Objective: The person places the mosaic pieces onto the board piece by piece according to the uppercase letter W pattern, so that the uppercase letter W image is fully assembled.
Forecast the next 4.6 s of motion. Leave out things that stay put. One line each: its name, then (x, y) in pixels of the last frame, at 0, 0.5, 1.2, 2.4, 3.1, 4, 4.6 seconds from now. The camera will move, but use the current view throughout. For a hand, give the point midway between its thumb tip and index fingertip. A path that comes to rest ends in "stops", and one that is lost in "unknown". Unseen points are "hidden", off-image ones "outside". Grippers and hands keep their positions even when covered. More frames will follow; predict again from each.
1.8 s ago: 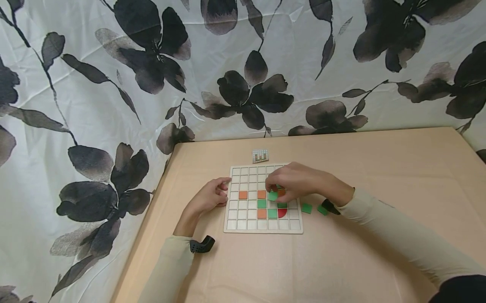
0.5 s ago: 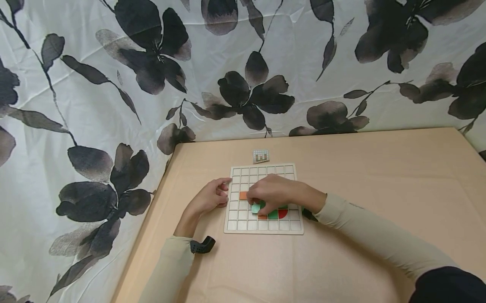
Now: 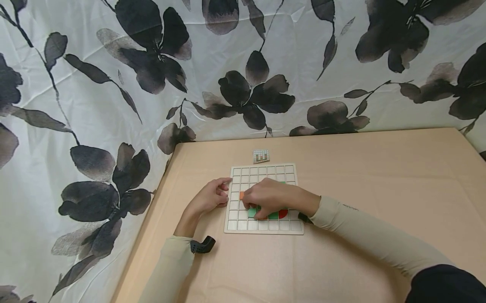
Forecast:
right hand: (252, 215) (250, 217) (252, 217) (277, 202) (296, 197) (316, 203) (328, 210)

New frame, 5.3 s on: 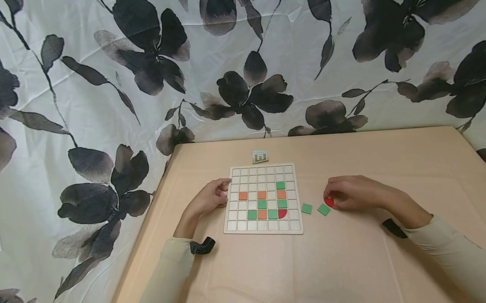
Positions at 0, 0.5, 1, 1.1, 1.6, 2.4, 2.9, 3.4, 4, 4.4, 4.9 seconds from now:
red quarter-circle tile: (330, 202) (328, 200) (326, 196) (326, 195) (323, 191) (307, 188) (293, 189) (281, 192) (270, 192) (263, 196) (254, 204)
right hand: (332, 203) (330, 203) (329, 197) (327, 196) (323, 194) (308, 190) (292, 191) (278, 193) (269, 194) (262, 199) (252, 205)

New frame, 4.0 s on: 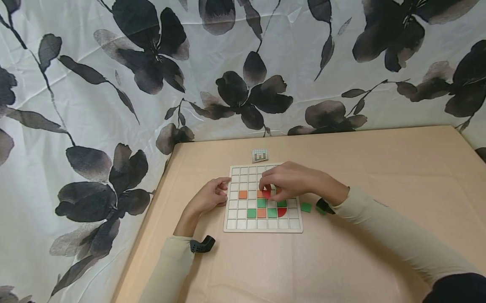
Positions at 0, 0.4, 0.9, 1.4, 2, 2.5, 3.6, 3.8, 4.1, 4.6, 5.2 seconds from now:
red quarter-circle tile: (267, 194) (260, 198) (251, 206) (244, 211) stops
right hand: (265, 196) (258, 201) (249, 207) (244, 211) (241, 216) (242, 216) (242, 215) (245, 213) (253, 210) (271, 202) (292, 191)

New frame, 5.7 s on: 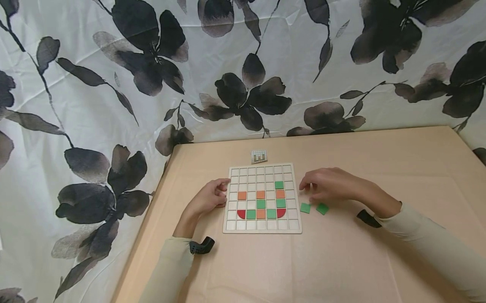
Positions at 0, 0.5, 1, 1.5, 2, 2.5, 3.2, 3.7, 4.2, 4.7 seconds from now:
green square tile: (322, 209) (322, 209) (319, 215) (318, 213) (320, 209) (319, 209) (319, 209) (318, 205) (313, 202) (303, 199)
right hand: (305, 197) (316, 208) (320, 215) (319, 214) (322, 212) (322, 212) (321, 212) (319, 209) (314, 204) (303, 199)

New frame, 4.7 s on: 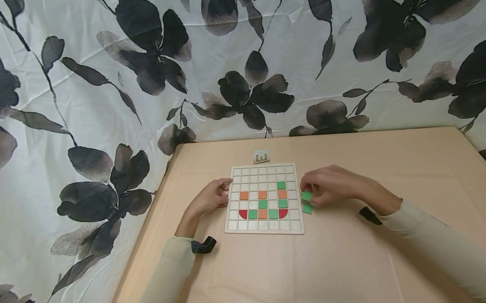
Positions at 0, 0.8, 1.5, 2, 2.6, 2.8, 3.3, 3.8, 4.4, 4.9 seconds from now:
green square tile: (307, 196) (284, 194) (271, 195) (262, 197) (253, 199) (250, 200) (245, 203) stops
right hand: (307, 197) (284, 195) (271, 196) (262, 198) (252, 201) (249, 201) (245, 204) (243, 205) (245, 205) (257, 202)

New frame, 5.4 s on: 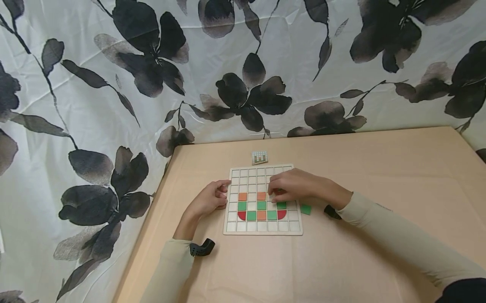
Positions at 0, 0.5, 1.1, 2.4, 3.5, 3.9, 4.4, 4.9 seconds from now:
green square tile: (306, 210) (306, 210) (306, 210) (305, 208) (324, 206) (322, 205) stops
right hand: (271, 201) (285, 201) (298, 203) (307, 211) (319, 212) (321, 209) (323, 210) (320, 207)

